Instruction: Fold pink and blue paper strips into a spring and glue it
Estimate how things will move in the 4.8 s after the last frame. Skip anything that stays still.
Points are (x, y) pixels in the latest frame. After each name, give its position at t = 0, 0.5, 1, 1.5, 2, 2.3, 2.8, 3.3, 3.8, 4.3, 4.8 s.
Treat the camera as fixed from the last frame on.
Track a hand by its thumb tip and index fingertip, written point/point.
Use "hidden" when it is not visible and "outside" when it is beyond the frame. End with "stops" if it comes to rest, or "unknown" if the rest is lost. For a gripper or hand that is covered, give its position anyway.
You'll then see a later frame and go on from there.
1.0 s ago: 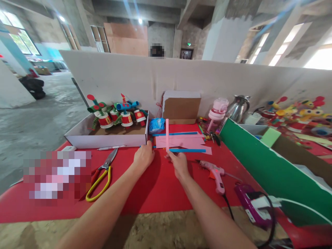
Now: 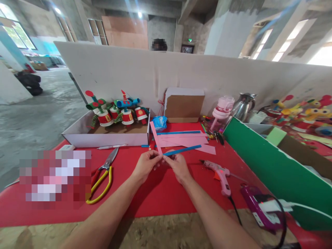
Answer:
left hand: (165, 154)/(162, 158) (165, 155)/(161, 159) (165, 157)/(163, 157) (165, 157)/(159, 156) (163, 156)/(158, 157) (164, 156)/(159, 158) (164, 154)/(161, 157) (164, 155)/(161, 158) (161, 153)/(157, 157) (159, 151)/(155, 155) (163, 155)/(160, 159)
right hand: (162, 156)/(164, 157) (163, 155)/(165, 156) (162, 155)/(162, 153) (162, 155)/(162, 157) (161, 156)/(161, 157) (162, 156)/(161, 159) (162, 156)/(164, 156) (162, 156)/(163, 156) (169, 149)/(170, 155) (189, 143)/(185, 146) (164, 155)/(163, 156)

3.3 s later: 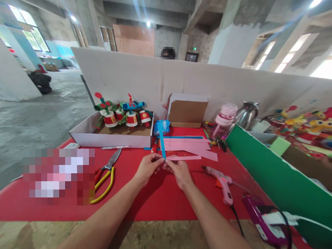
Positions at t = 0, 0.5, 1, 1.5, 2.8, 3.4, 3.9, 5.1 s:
left hand: (167, 158)/(163, 161) (164, 156)/(159, 160) (161, 155)/(157, 158) (165, 158)/(162, 162) (166, 158)/(163, 161) (166, 159)/(164, 161) (163, 155)/(161, 158) (165, 157)/(162, 161)
right hand: (165, 159)/(165, 160) (171, 153)/(172, 158) (192, 148)/(188, 151) (166, 159)/(166, 160) (164, 159)/(164, 158) (164, 159)/(162, 162) (165, 158)/(166, 161) (164, 160)/(165, 160)

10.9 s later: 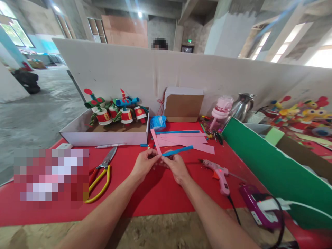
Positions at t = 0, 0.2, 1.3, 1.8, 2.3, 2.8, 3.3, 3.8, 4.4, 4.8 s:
joined pink and blue paper strips: (161, 155) (161, 155) (161, 155) (160, 154) (155, 151) (159, 153) stops
left hand: (163, 154)/(160, 157) (162, 153)/(158, 155) (163, 154)/(160, 157) (163, 153)/(159, 157) (158, 150)/(154, 155) (162, 152)/(159, 156) (163, 154)/(160, 157) (163, 157)/(161, 157) (162, 156)/(161, 156) (162, 154)/(158, 156)
right hand: (160, 155)/(163, 157) (159, 156)/(163, 158) (160, 155)/(164, 155) (162, 154)/(164, 156) (178, 144)/(179, 147) (164, 153)/(164, 153) (163, 154)/(162, 154) (161, 156)/(163, 156) stops

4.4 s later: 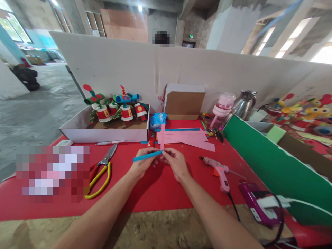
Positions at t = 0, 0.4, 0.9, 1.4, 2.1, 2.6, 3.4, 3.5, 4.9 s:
right hand: (162, 152)/(163, 151) (160, 153)/(162, 152) (159, 154)/(159, 152) (160, 154)/(161, 153) (161, 152)/(162, 153) (170, 145)/(170, 151) (162, 152)/(163, 153) (161, 152)/(163, 153) (163, 150)/(165, 150)

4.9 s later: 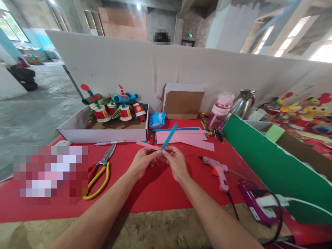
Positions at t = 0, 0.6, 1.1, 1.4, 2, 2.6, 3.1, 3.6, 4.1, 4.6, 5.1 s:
right hand: (162, 150)/(164, 150) (159, 153)/(160, 154) (159, 153)/(160, 154) (159, 154)/(159, 153) (158, 156)/(160, 154) (159, 154)/(161, 154) stops

